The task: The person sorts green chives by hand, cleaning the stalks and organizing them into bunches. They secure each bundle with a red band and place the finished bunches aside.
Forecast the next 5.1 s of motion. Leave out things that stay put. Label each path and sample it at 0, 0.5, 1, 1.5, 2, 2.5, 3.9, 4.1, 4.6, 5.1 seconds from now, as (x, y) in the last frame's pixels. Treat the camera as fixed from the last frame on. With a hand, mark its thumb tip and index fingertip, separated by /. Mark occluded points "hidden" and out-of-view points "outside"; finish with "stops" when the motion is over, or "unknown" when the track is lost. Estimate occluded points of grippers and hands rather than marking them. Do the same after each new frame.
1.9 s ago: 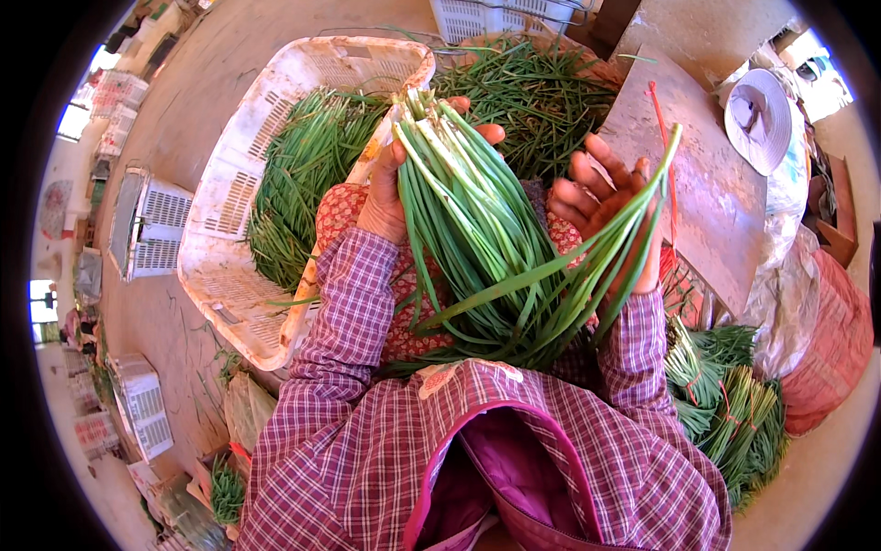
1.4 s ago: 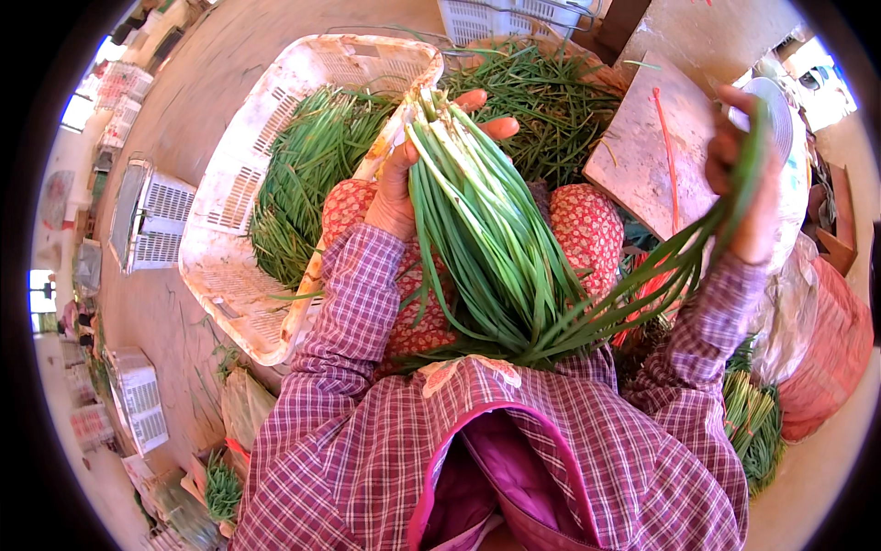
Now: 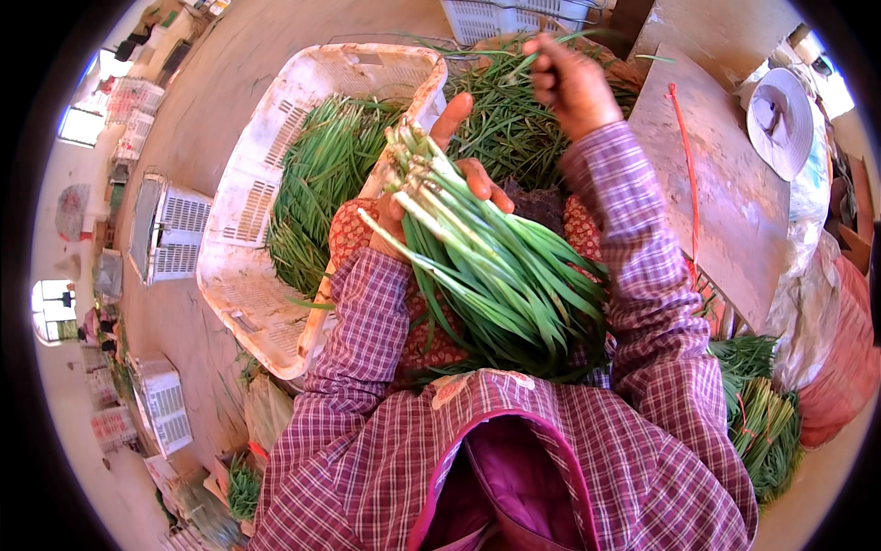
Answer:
bunch of green chives: (489, 255) (486, 248) (477, 239) (486, 246) (494, 246) (494, 251) (494, 255) (494, 256) (494, 241) (501, 241)
left hand: (397, 191)/(471, 112) (439, 147)/(479, 116) (417, 171)/(467, 95) (440, 158)/(476, 104) (447, 155)/(486, 106) (443, 153)/(481, 118) (433, 172)/(484, 118) (432, 171)/(482, 119) (446, 159)/(478, 124) (451, 154)/(477, 143)
right hand: (527, 48)/(515, 60) (469, 234)/(525, 146) (499, 178)/(479, 191) (473, 160)/(486, 150) unknown

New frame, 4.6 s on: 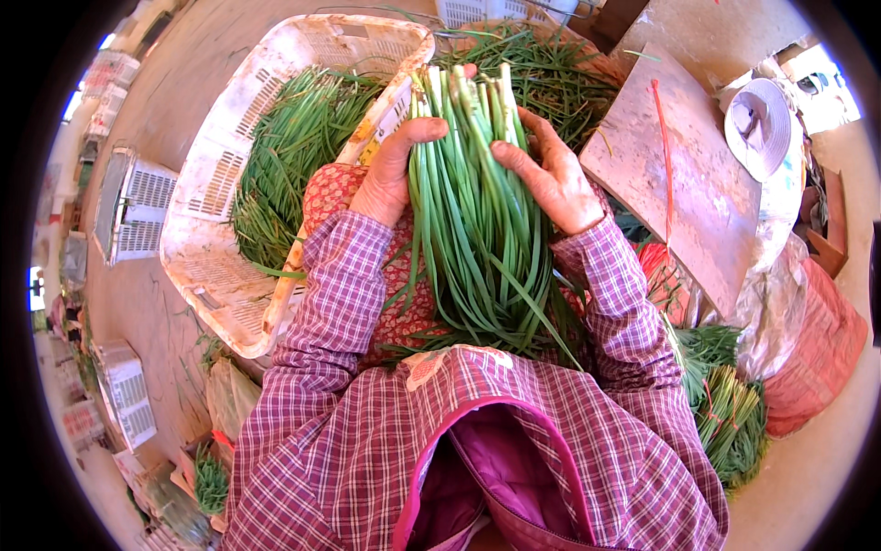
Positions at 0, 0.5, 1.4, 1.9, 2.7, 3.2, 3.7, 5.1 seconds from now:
bunch of green chives: (476, 209) (482, 211) (481, 210) (485, 213) (491, 211) (486, 217) (495, 229) (409, 109)
left hand: (438, 122)/(469, 94) (439, 121)/(462, 114) (438, 130)/(463, 132) (450, 128)/(470, 128) (468, 125)/(498, 117) (449, 131)/(477, 118) (470, 132)/(488, 128) (517, 142)/(527, 116)
right hand: (495, 154)/(515, 117) (472, 141)/(506, 101) (491, 106)/(520, 107) (482, 108)/(495, 107) unknown

